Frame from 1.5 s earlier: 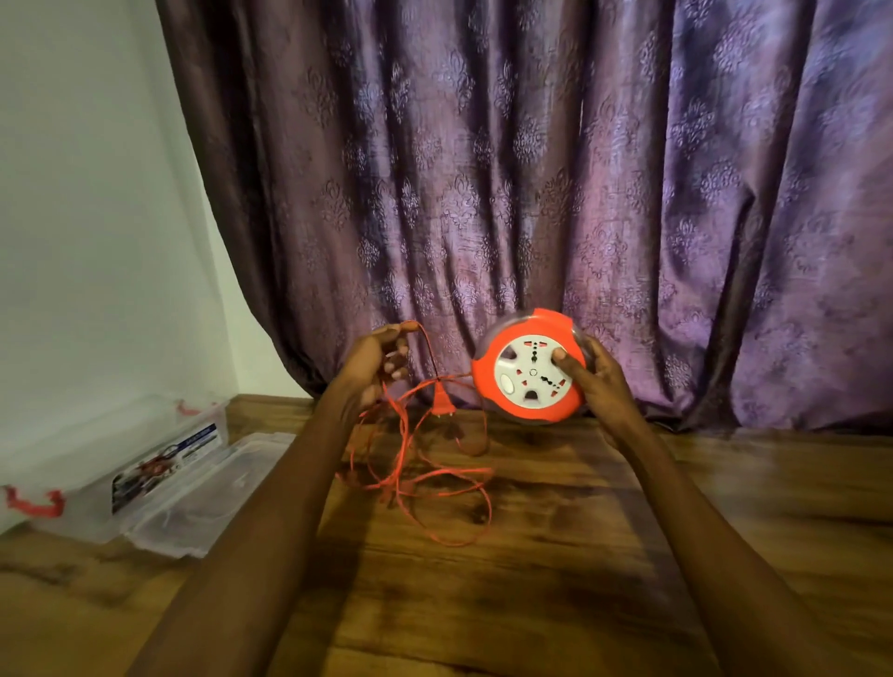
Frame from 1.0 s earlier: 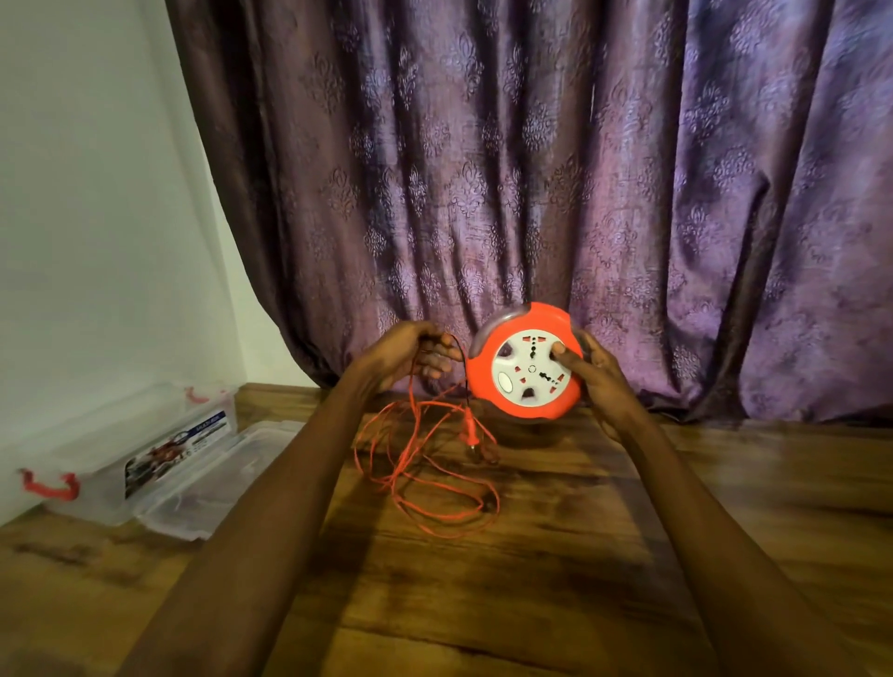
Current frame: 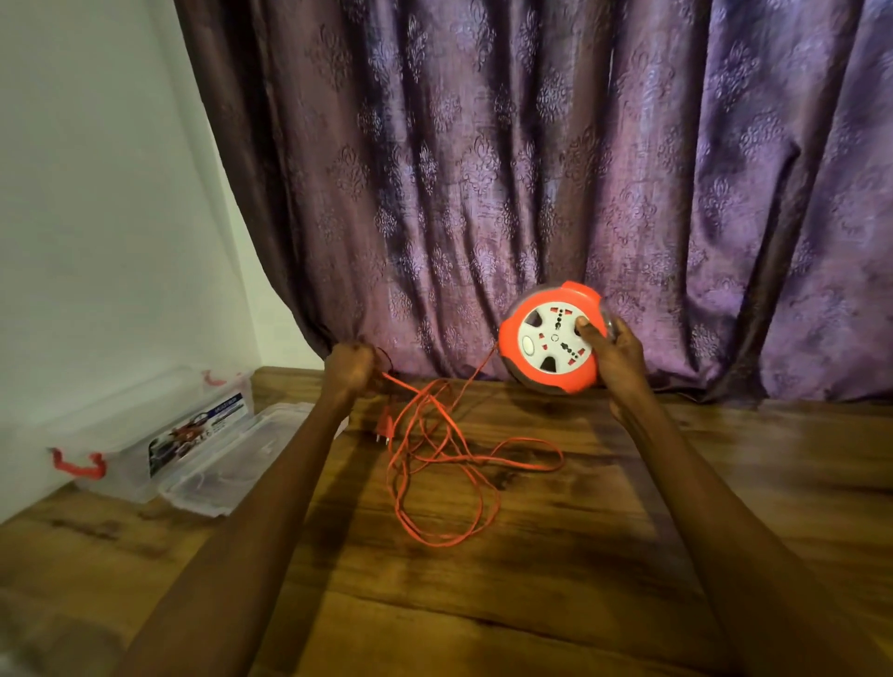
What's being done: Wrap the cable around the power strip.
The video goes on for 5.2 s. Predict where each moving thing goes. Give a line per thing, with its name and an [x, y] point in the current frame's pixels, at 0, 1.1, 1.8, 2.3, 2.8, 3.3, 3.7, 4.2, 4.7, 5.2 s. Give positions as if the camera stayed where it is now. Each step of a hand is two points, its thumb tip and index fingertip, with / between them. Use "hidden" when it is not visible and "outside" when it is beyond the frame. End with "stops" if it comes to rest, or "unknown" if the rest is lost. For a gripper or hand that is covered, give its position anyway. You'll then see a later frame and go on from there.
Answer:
round orange and white power strip reel: [554, 338] [602, 330] [561, 336] [511, 380] [501, 377] [482, 376] [440, 328] [504, 348] [561, 341] [550, 329]
orange cable with plug: [441, 454] [442, 446] [463, 447] [441, 475] [436, 487] [442, 483] [457, 479] [468, 485] [480, 480] [454, 452]
left hand: [366, 352]/[381, 366] [408, 426]/[406, 383] [467, 351]/[466, 351] [477, 322]/[484, 321] [485, 338]/[482, 329] [473, 336]/[469, 325] [397, 308]/[398, 307] [461, 328]/[467, 332] [513, 377]/[521, 389] [537, 372]/[542, 374]
right hand: [579, 323]/[586, 314] [625, 316]/[636, 315] [583, 320]/[598, 305] [524, 364]/[520, 332] [515, 362]/[514, 337] [520, 338]/[523, 346] [547, 391]/[568, 404] [539, 335]/[540, 323] [594, 348]/[606, 330] [585, 342]/[593, 327]

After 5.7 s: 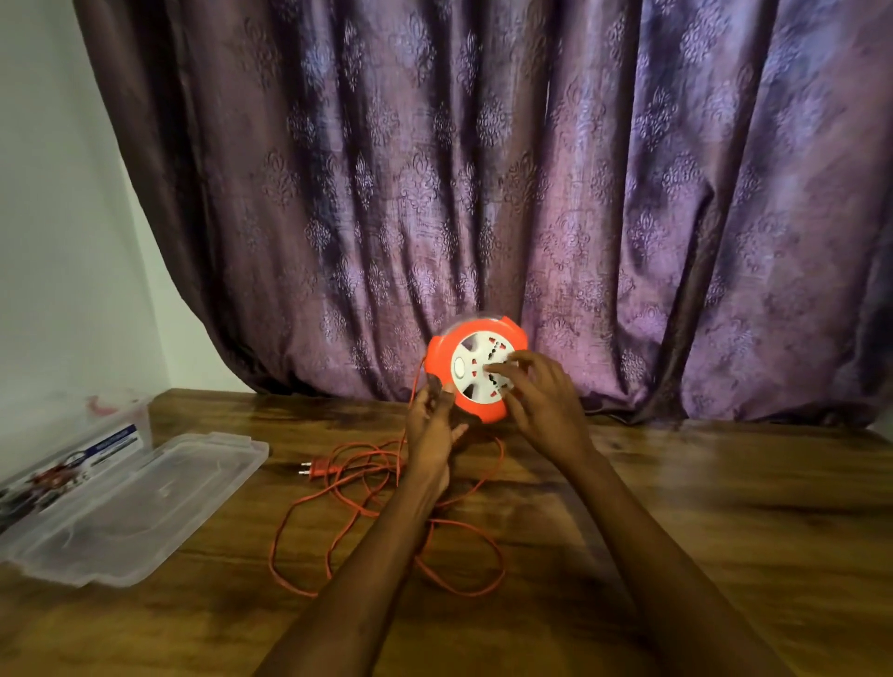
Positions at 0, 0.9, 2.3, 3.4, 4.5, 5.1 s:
round orange and white power strip reel: [477, 366] [510, 393] [465, 399] [502, 402] [516, 390] [532, 396]
orange cable with plug: [374, 500] [374, 500] [374, 500] [374, 500] [417, 485] [405, 484]
left hand: [453, 388]/[450, 377] [481, 414]/[470, 401] [431, 398]/[435, 394] [475, 411]/[468, 408] [375, 402]/[398, 420] [395, 396]/[398, 403]
right hand: [507, 392]/[494, 364] [506, 376]/[508, 397] [493, 406]/[492, 399] [492, 386]/[505, 407] [508, 379]/[535, 385] [518, 379]/[552, 387]

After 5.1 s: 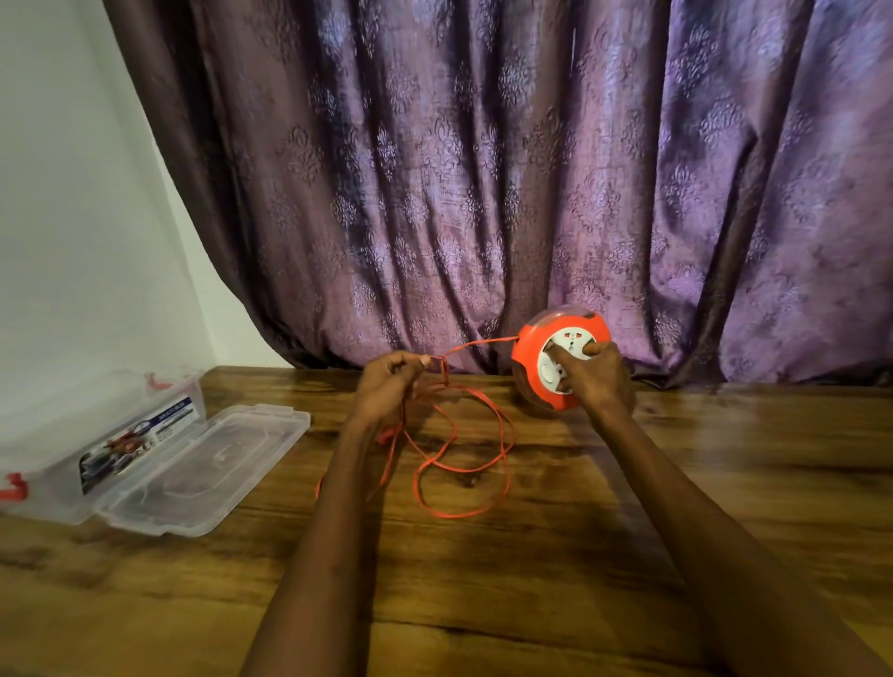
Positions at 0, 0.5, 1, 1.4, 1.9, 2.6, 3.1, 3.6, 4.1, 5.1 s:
round orange and white power strip reel: [561, 359] [547, 363] [546, 356] [529, 365] [526, 370] [527, 374] [531, 375] [530, 376] [517, 381] [537, 366]
orange cable with plug: [440, 440] [447, 442] [462, 452] [461, 466] [471, 460] [473, 463] [476, 461] [466, 464] [438, 482] [447, 484]
left hand: [425, 362]/[429, 368] [423, 398]/[424, 405] [445, 381]/[443, 388] [436, 449]/[414, 434] [385, 440]/[408, 442] [419, 441]/[423, 443] [422, 462]/[431, 461] [382, 429]/[400, 443] [319, 467]/[333, 479] [408, 447]/[414, 439]
right hand: [547, 342]/[581, 349] [532, 352]/[567, 355] [530, 348]/[568, 348] [516, 359]/[551, 356] [512, 362]/[547, 359] [514, 366]/[548, 364] [517, 366]/[550, 364] [518, 367]/[551, 365] [505, 375]/[537, 371] [524, 356]/[557, 359]

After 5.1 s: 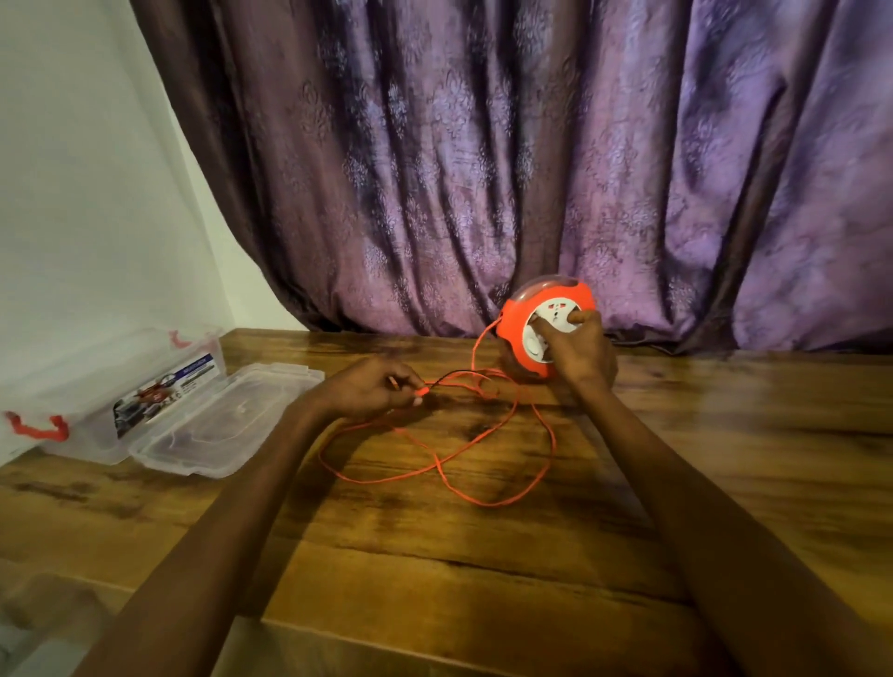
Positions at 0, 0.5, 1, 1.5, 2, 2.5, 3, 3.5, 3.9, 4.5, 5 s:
round orange and white power strip reel: [546, 327] [555, 316] [546, 321] [549, 334] [569, 341] [576, 328] [535, 324] [531, 312] [542, 284] [528, 293] [488, 323]
orange cable with plug: [453, 436] [444, 424] [466, 431] [468, 447] [483, 449] [468, 427] [444, 429] [448, 397] stops
left hand: [417, 401]/[423, 394] [507, 428]/[496, 423] [464, 372]/[473, 375] [477, 409]/[480, 414] [491, 458]/[517, 440] [433, 374]/[439, 380] [382, 393]/[354, 400] [423, 295]/[432, 313] [526, 342]/[534, 334] [507, 328]/[491, 319] [459, 316]/[464, 318]
right hand: [532, 316]/[566, 320] [541, 308]/[577, 311] [533, 314]/[566, 314] [543, 342]/[567, 326] [563, 349]/[586, 333] [566, 329]/[598, 321] [520, 319]/[554, 317] [516, 310]/[551, 304] [530, 278]/[568, 276] [536, 279]/[532, 305] [509, 348]/[485, 323]

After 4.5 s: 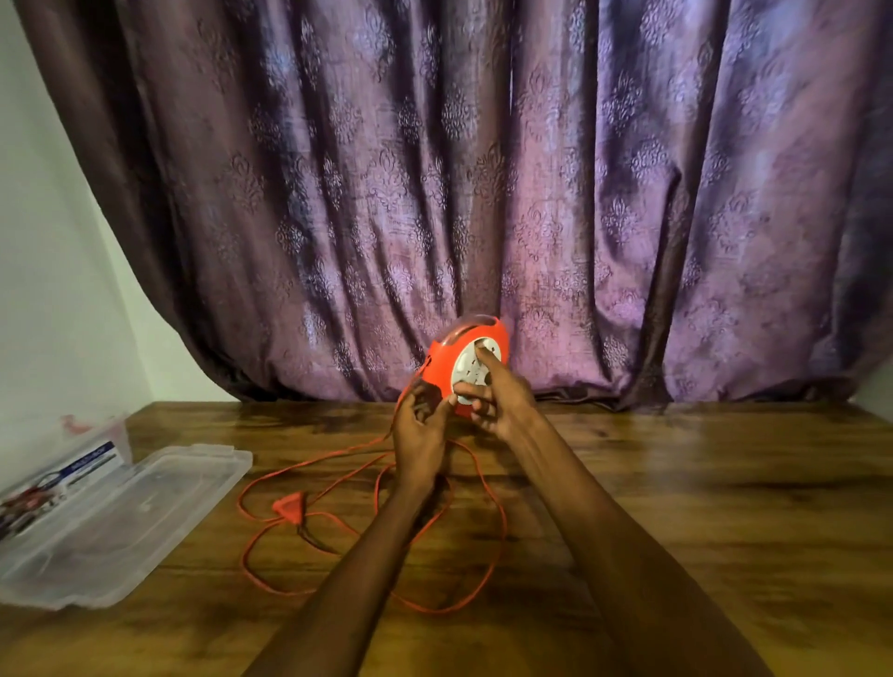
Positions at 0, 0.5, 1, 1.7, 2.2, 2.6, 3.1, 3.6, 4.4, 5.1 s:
round orange and white power strip reel: [469, 363] [430, 395] [459, 387] [432, 405] [461, 396] [427, 406] [462, 400] [424, 403] [463, 399] [442, 414]
left hand: [450, 400]/[433, 390] [400, 389]/[405, 389] [432, 405]/[417, 389] [406, 394]/[406, 397] [436, 407]/[422, 393] [399, 392]/[404, 384] [437, 406]/[423, 389] [393, 398]/[397, 391] [437, 403]/[423, 386] [416, 399]/[417, 392]
right hand: [476, 349]/[473, 375] [453, 420]/[427, 395] [454, 366]/[462, 388] [453, 428]/[423, 406] [465, 371]/[468, 405] [441, 449]/[425, 415] [453, 380]/[467, 399] [448, 440]/[423, 422] [459, 374]/[463, 402] [466, 438]/[436, 418]

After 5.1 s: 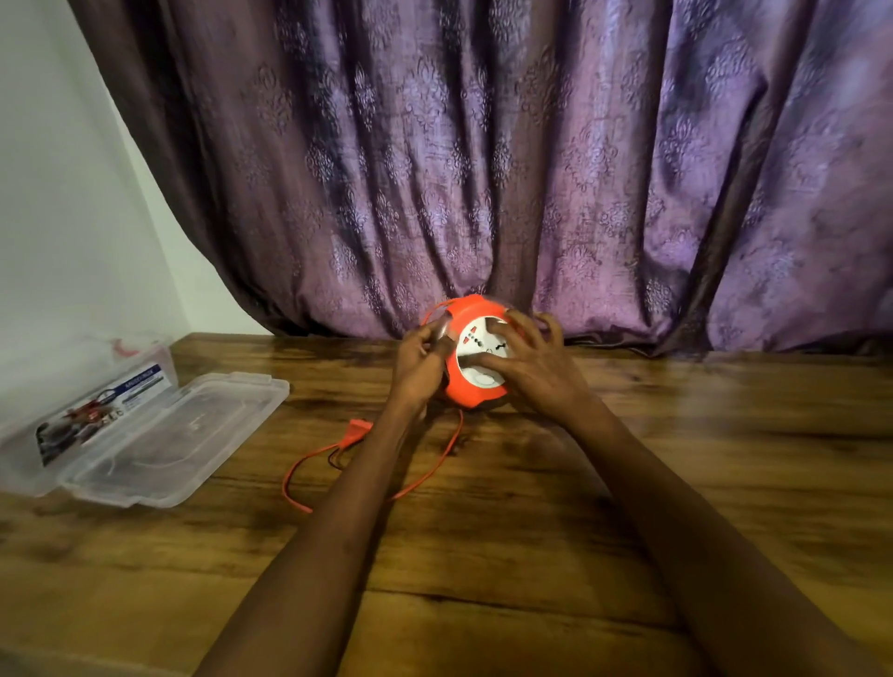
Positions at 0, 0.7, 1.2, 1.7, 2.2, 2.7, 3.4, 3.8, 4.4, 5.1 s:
round orange and white power strip reel: [476, 350] [489, 336] [497, 336] [505, 344] [522, 332] [507, 306] [476, 345] [494, 328] [473, 340] [504, 342]
orange cable with plug: [349, 461] [349, 461] [349, 461] [401, 377] [415, 371] [375, 386] stops
left hand: [450, 334]/[450, 328] [457, 336]/[448, 315] [451, 333]/[455, 332] [389, 341]/[388, 347] [365, 343]/[358, 348] [461, 325]/[467, 330] [449, 347]/[453, 342] [472, 350]/[455, 336] [444, 339]/[442, 335] [473, 354]/[460, 340]
right hand: [499, 375]/[470, 354] [498, 310]/[501, 353] [533, 317]/[539, 307] [540, 321]/[547, 302] [559, 318]/[573, 306] [547, 297]/[558, 286] [505, 379]/[470, 353] [484, 325]/[507, 318] [502, 364]/[467, 347] [499, 318]/[503, 351]

